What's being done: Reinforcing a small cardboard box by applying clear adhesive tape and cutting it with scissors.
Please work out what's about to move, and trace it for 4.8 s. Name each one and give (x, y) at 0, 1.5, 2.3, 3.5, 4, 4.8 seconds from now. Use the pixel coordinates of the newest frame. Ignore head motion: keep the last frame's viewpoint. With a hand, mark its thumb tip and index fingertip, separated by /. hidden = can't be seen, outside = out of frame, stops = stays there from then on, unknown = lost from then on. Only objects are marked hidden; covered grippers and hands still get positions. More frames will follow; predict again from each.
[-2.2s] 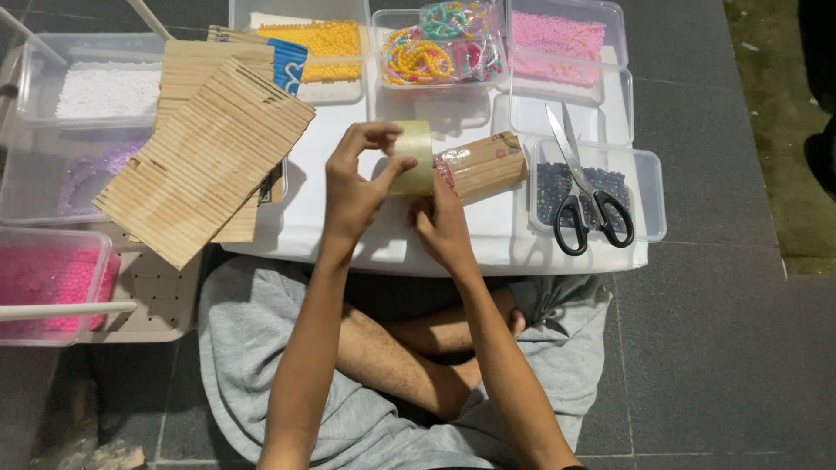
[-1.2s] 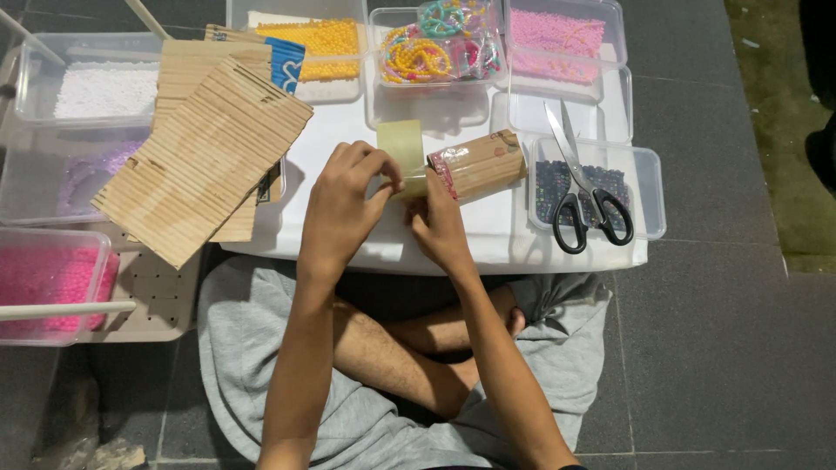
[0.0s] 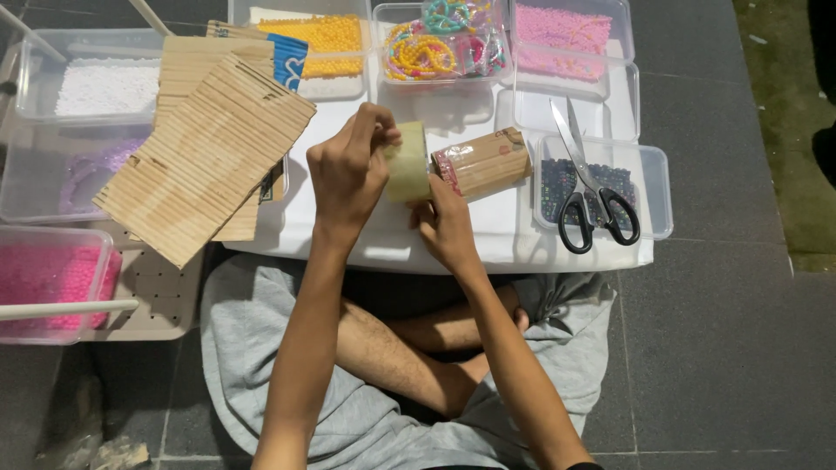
roll of clear adhesive tape: (406, 161) (408, 150) (409, 156) (409, 169) (398, 159) (382, 123)
black-handled scissors: (588, 181) (591, 180) (604, 161) (507, 171) (499, 165) (583, 189)
left hand: (399, 125)/(387, 135) (411, 113)/(417, 104) (424, 119)/(424, 103) (430, 130)/(425, 122) (417, 101)/(408, 99) (422, 144)/(382, 81)
right hand: (414, 199)/(410, 200) (560, 209)/(570, 199) (596, 205)/(656, 144) (514, 229)/(517, 162) (527, 209)/(511, 158) (582, 229)/(601, 189)

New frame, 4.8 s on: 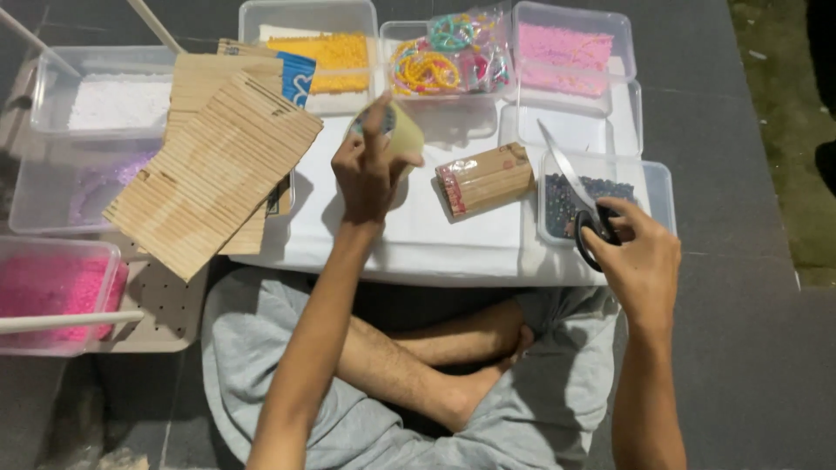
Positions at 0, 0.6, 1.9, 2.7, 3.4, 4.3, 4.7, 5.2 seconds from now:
roll of clear adhesive tape: (388, 136) (367, 144) (370, 151) stops
small cardboard box: (485, 180) (485, 180) (485, 180) (467, 200) (466, 204) (457, 204) (459, 206) (457, 192)
left hand: (427, 155)/(388, 95) (408, 191)/(389, 119) (464, 191)/(429, 164) (448, 235)/(451, 181) (443, 228)/(436, 162) (431, 212)/(421, 190) (434, 213)/(421, 217) (447, 212)/(436, 197)
right hand: (585, 239)/(603, 200) (588, 230)/(601, 205) (469, 245)/(468, 241) (469, 209)/(476, 205) (459, 204)/(479, 171) (435, 199)/(455, 202) (442, 201)/(463, 204) (447, 183)/(445, 176)

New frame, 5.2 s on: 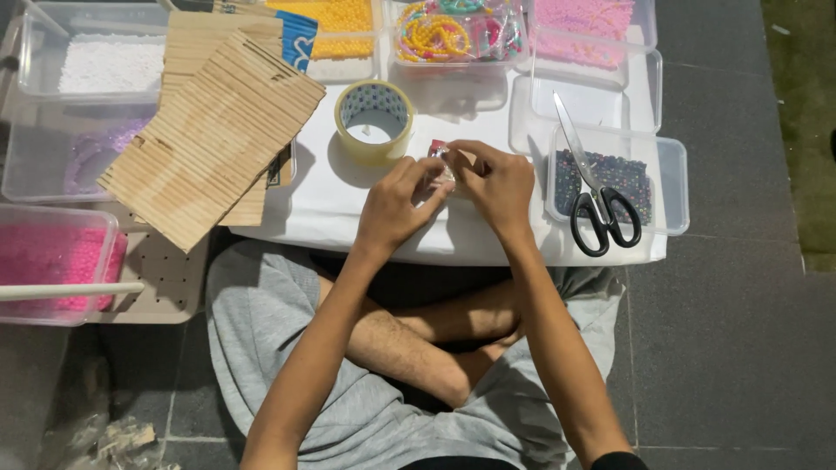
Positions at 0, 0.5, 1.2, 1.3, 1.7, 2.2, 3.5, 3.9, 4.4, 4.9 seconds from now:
roll of clear adhesive tape: (374, 121) (374, 121) (402, 119) (408, 121) (415, 130) (411, 132) (394, 149) (391, 151) (404, 148) (403, 143)
small cardboard box: (464, 168) (472, 159) (483, 154) stops
left hand: (452, 189)/(441, 172) (449, 183)/(445, 159) (397, 140)/(391, 135) (379, 137)/(394, 144) (419, 125)/(418, 107) (405, 121)/(415, 119) (383, 93)/(379, 113) (385, 145)/(394, 126) (385, 87)/(410, 79) (402, 125)/(412, 107)
right hand: (453, 158)/(451, 150) (467, 146)/(464, 140) (406, 166)/(416, 130) (411, 168)/(406, 163) (432, 182)/(426, 152) (429, 190)/(423, 156) (411, 187)/(409, 194) (421, 202)/(408, 174) (416, 200)/(410, 180) (422, 195)/(412, 163)

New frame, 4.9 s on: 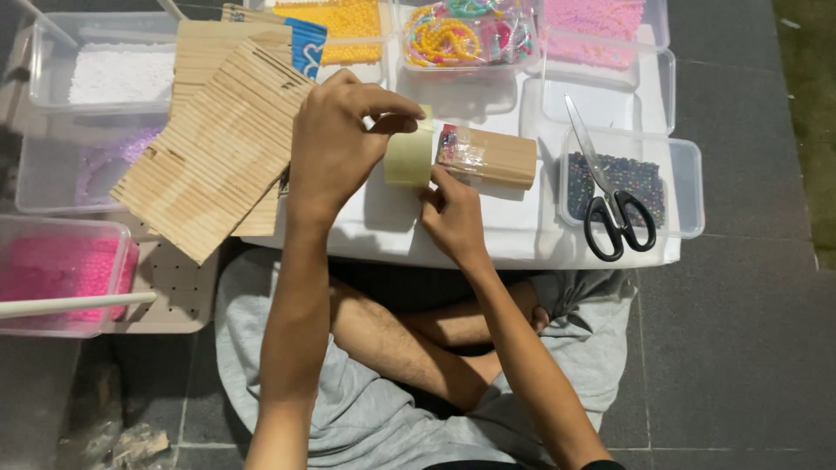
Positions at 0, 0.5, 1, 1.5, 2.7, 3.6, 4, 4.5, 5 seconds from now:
roll of clear adhesive tape: (409, 148) (422, 148) (421, 139) (422, 146) (418, 155) (417, 135) (417, 121) (372, 115) (359, 118)
black-handled scissors: (606, 187) (606, 187) (606, 187) (608, 193) (532, 154) (541, 118) (585, 173) (600, 186) (593, 181)
left hand: (408, 130)/(419, 112) (430, 112)/(444, 116) (425, 106)/(438, 104) (431, 107)/(447, 106) (432, 121)/(444, 106) (339, 90)/(355, 53) (390, 115)/(377, 68) (425, 159)/(400, 86) (466, 203)/(432, 193)
right hand: (428, 199)/(418, 167) (416, 189)/(415, 186) (443, 196)/(438, 178) (599, 240)/(614, 217) (560, 227)/(569, 138) (557, 166)/(568, 115) (589, 215)/(611, 175) (596, 225)/(622, 197) (489, 193)/(487, 188)

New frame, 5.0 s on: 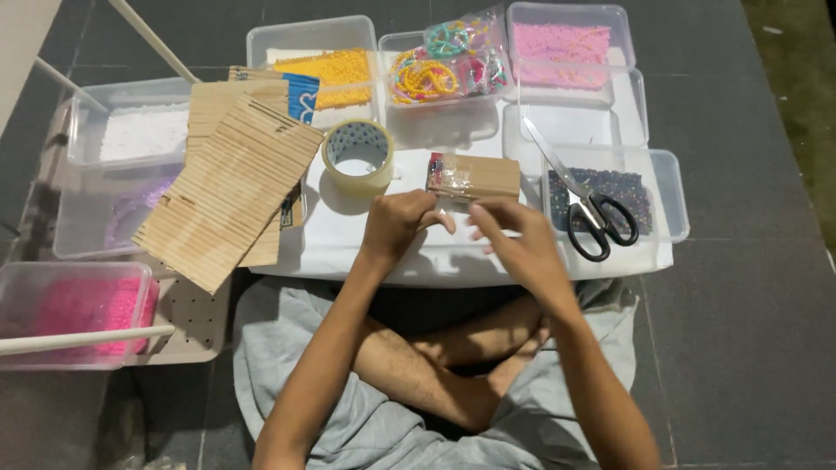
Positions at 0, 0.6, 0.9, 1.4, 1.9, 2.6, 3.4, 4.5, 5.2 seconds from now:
small cardboard box: (474, 178) (474, 178) (461, 174) stops
left hand: (456, 223)/(424, 217) (455, 217)/(427, 208) (443, 201)/(440, 171) (446, 203)/(449, 173) (443, 206)/(447, 179) (443, 205)/(451, 175) (445, 206)/(450, 183) (444, 205)/(430, 170) (440, 202)/(431, 179)
right hand: (473, 212)/(473, 207) (475, 182)/(476, 181) (455, 151)/(458, 150) (448, 157)/(454, 156) (446, 155)/(453, 158) (440, 159)/(462, 162) (450, 167)/(446, 152) (440, 177)/(445, 165) (450, 172)/(442, 161)

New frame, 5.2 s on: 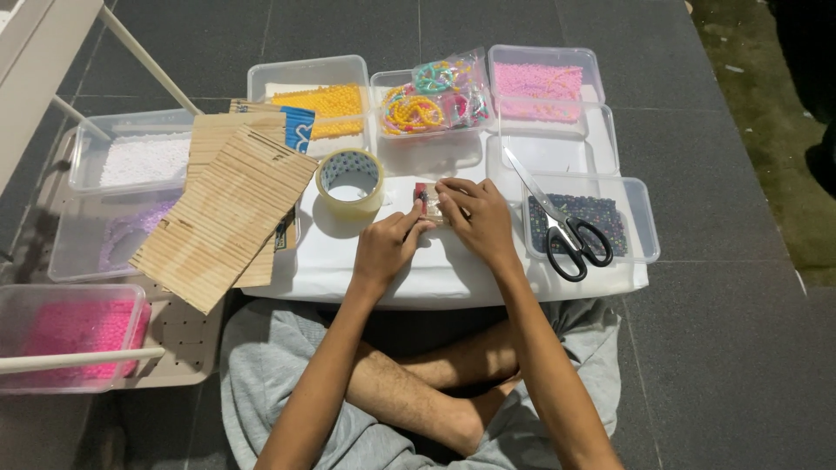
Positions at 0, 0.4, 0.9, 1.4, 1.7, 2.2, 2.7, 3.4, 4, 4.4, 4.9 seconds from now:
roll of clear adhesive tape: (350, 183) (350, 183) (350, 183) (355, 182) (352, 183) (396, 186) (390, 189) (388, 191) stops
left hand: (431, 225)/(422, 204) (428, 222)/(423, 211) (429, 222)/(424, 202) (387, 220)/(394, 176) (364, 202)/(360, 162) (377, 206)/(359, 177) (393, 189)/(400, 180) (389, 165)/(383, 171) (383, 195)/(386, 185) (383, 187)/(382, 183) (383, 195)/(377, 184)
right hand: (440, 197)/(433, 187) (440, 195)/(438, 188) (450, 202)/(439, 191) (458, 198)/(448, 186) (454, 194)/(442, 189) (391, 214)/(394, 196) (387, 224)/(390, 213) (386, 225)/(387, 215) (399, 232)/(396, 218) (396, 234)/(394, 220) (392, 228)/(393, 221)

